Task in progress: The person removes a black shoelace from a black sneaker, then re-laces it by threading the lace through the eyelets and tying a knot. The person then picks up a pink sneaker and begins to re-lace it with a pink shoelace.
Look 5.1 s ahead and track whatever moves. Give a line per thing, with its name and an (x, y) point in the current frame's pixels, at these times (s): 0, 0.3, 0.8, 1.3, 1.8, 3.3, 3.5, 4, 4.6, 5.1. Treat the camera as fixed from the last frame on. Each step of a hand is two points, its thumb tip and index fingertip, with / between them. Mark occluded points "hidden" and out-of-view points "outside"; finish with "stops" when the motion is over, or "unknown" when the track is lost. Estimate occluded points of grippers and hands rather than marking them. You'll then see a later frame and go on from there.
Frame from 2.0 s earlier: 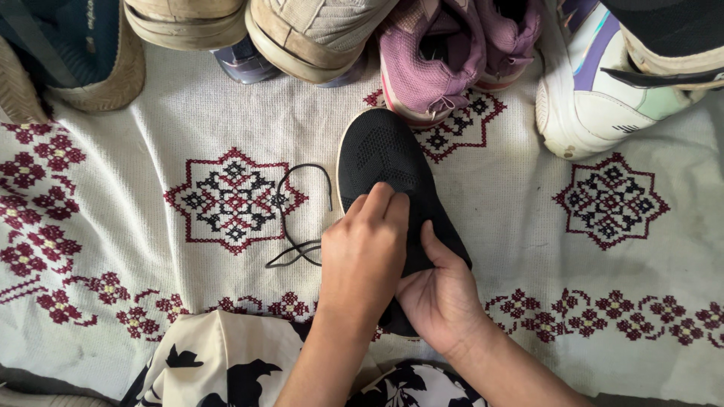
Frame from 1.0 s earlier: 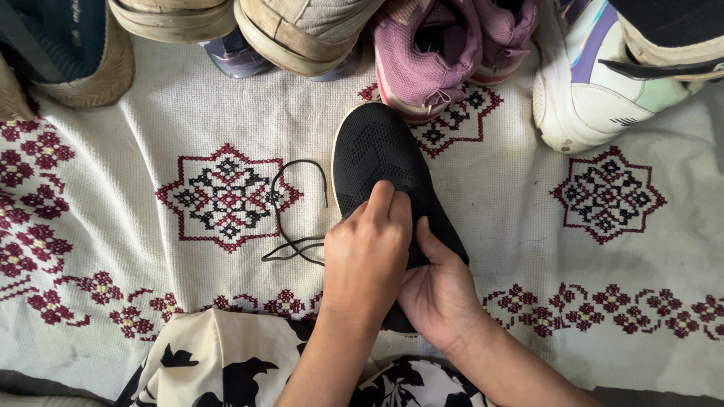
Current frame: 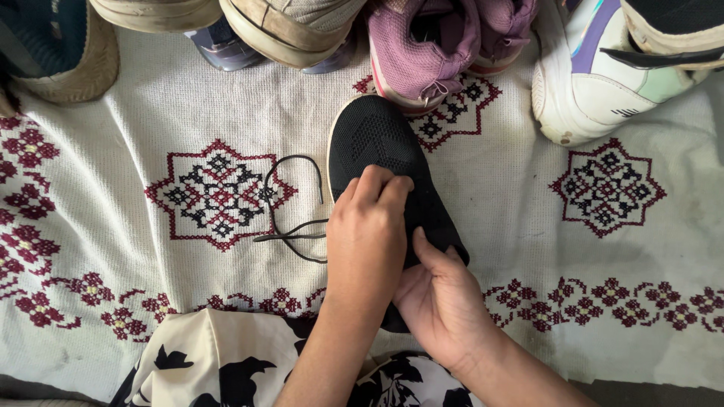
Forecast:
black shoelace: (279, 226) (280, 225) (279, 213) (279, 211) (280, 210) (289, 200) stops
left hand: (394, 207)/(404, 183) (394, 207)/(401, 182) (406, 216)/(410, 195) (403, 198)/(402, 194) (404, 193)/(404, 191) (402, 202)/(412, 180) (404, 209)/(408, 184) (401, 207)/(399, 201) (410, 197)/(408, 192) (433, 204)/(404, 196)
right hand: (422, 227)/(398, 217) (422, 232)/(397, 231) (424, 236)/(405, 228) (415, 239)/(400, 243) (422, 233)/(409, 243) (439, 210)/(407, 209) (426, 213)/(398, 215) (426, 230)/(407, 225) (432, 230)/(403, 219) (443, 227)/(406, 226)

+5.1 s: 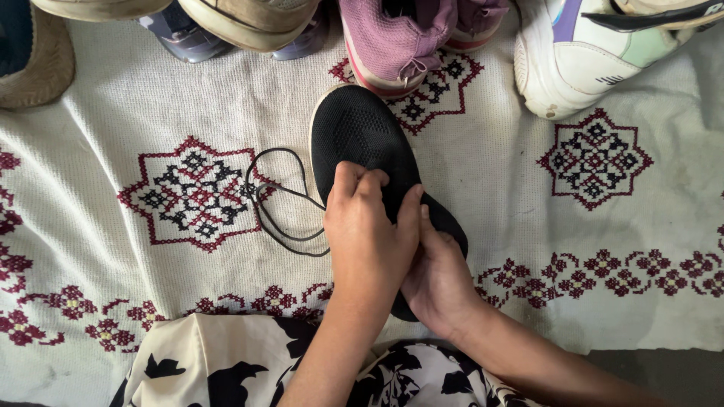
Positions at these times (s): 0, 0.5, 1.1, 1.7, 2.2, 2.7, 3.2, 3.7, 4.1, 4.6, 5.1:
black knit sneaker: (393, 198) (387, 195) (394, 204) (399, 208) (397, 218) (400, 224) (400, 224) (400, 224) (400, 224) (400, 224) (406, 228)
black shoelace: (260, 193) (255, 193) (261, 192) (265, 195) (425, 180) (455, 207) (390, 207) (401, 202) (427, 174) (394, 182) (314, 251)
left hand: (414, 190)/(384, 184) (402, 179)/(391, 179) (408, 184)/(396, 178) (401, 184)/(400, 179) (393, 200)/(340, 157) (336, 235)/(333, 234) (310, 248)/(331, 246) (286, 263)/(318, 260) (244, 257)/(275, 263) (319, 254)/(266, 232) (394, 281)/(367, 237)
right hand: (429, 212)/(391, 214) (415, 289)/(410, 246) (417, 181)/(407, 173) (428, 183)/(425, 179) (611, 95)/(602, 101) outside/(674, 116) (486, 211)/(473, 200) (530, 205)/(524, 203) (616, 150)/(604, 148) (567, 201)/(533, 197) (428, 199)/(416, 189)

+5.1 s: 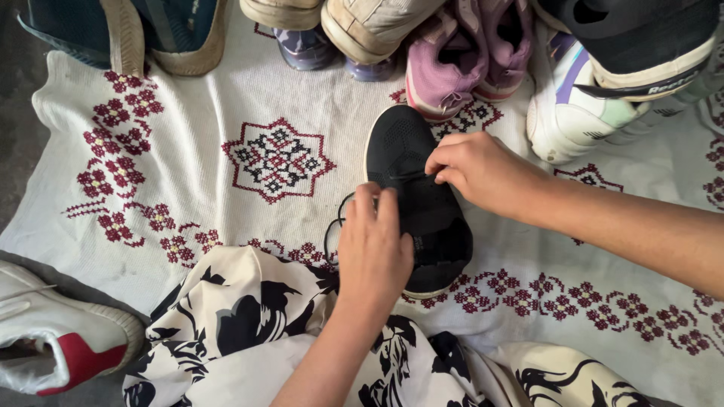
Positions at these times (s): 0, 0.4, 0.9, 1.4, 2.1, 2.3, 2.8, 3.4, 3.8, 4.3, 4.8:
black shoelace: (345, 203) (342, 218) (343, 217) (346, 216) (348, 216) (345, 214) (349, 215) (350, 218) (348, 216) (353, 216) (353, 219)
left hand: (401, 238)/(389, 192) (391, 228)/(389, 197) (382, 230)/(386, 194) (384, 231)/(388, 195) (386, 231)/(389, 194) (394, 232)/(392, 192) (395, 236)/(396, 197) (420, 240)/(396, 200) (400, 211)/(398, 197) (417, 225)/(400, 207) (416, 221)/(403, 206)
right hand: (436, 178)/(429, 170) (422, 199)/(417, 188) (419, 194)/(421, 185) (418, 190)/(416, 185) (411, 187)/(410, 184) (413, 184)/(411, 182) (411, 194)/(412, 189) (412, 196)/(413, 194) (409, 199)/(410, 196) (418, 195)/(415, 190) (416, 196)/(415, 191)

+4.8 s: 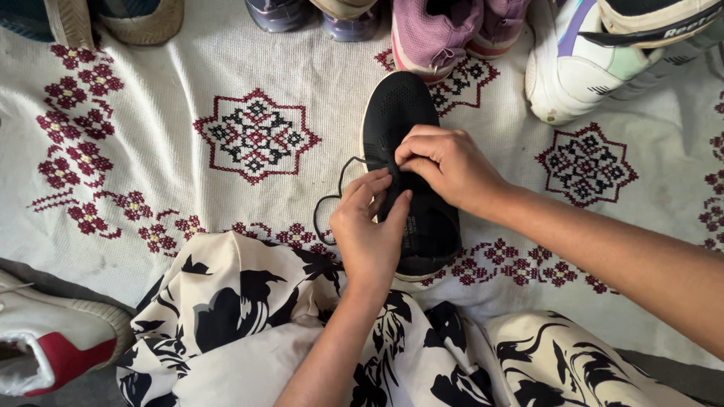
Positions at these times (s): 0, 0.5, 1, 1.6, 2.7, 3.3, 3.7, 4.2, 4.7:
black shoelace: (338, 194) (343, 194) (341, 195) (342, 196) (344, 197) (343, 198) (361, 170) (351, 163) (350, 162)
left hand: (406, 193)/(392, 177) (396, 193)/(388, 173) (395, 188)/(388, 179) (402, 190)/(394, 181) (407, 194)/(394, 178) (402, 182)/(396, 180) (330, 161)/(334, 164) (326, 150)/(327, 167) (379, 181)/(363, 179)
right hand: (405, 165)/(404, 160) (402, 169)/(401, 164) (404, 167)/(403, 160) (409, 175)/(411, 167) (414, 176)/(412, 165) (411, 182)/(412, 174) (415, 198)/(421, 145) (419, 189)/(459, 119) (419, 192)/(445, 130)

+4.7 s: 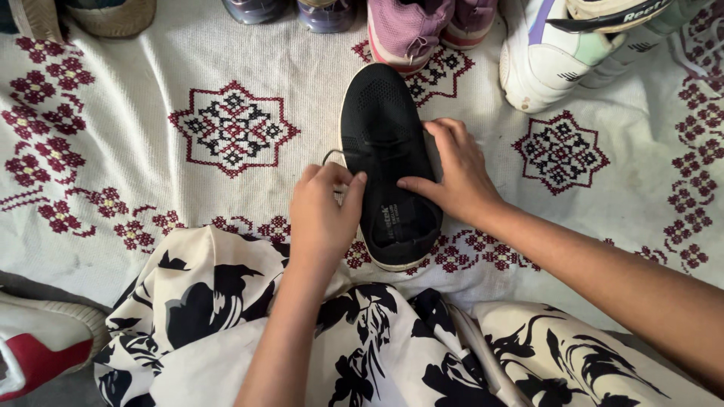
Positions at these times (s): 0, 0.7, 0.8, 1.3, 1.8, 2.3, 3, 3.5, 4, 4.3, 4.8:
black shoelace: (331, 155) (354, 145) (346, 167) (321, 197) (334, 203) (310, 206) (310, 198) stops
left hand: (361, 173)/(345, 171) (336, 125)/(338, 92) (309, 108)/(311, 78) (220, 94)/(214, 73) (314, 99)/(319, 86) (396, 140)/(397, 135) (407, 164)/(408, 150) (401, 176)/(408, 170) (390, 169)/(391, 159) (389, 173)/(390, 164) (390, 173)/(389, 168)
right hand: (402, 184)/(426, 122) (370, 171)/(363, 120) (359, 176)/(349, 140) (409, 199)/(402, 196) (419, 196)/(410, 192) (423, 179)/(401, 170) stops

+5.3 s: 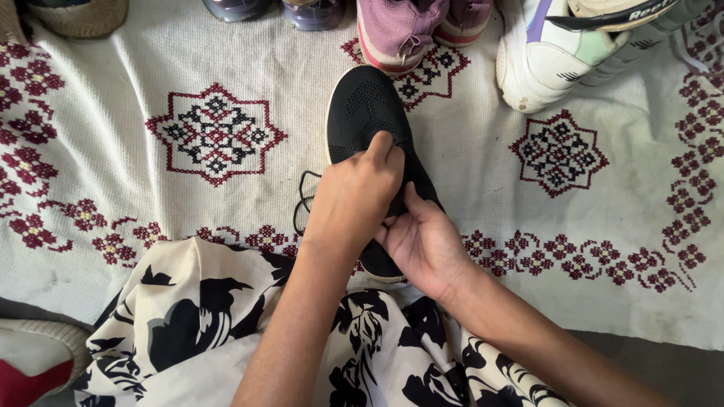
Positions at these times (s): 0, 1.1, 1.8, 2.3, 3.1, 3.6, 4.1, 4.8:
left hand: (385, 177)/(386, 170) (392, 183)/(397, 169) (382, 176)/(392, 156) (383, 165)/(389, 153) (402, 177)/(399, 172) (390, 168)/(397, 150) (397, 168)/(398, 157) (395, 169)/(407, 150)
right hand: (410, 179)/(387, 176) (395, 186)/(388, 189) (410, 180)/(403, 185) (412, 181)/(396, 179) (413, 190)/(395, 189) (410, 187)/(398, 175) (402, 196)/(395, 183) (401, 196)/(396, 185)

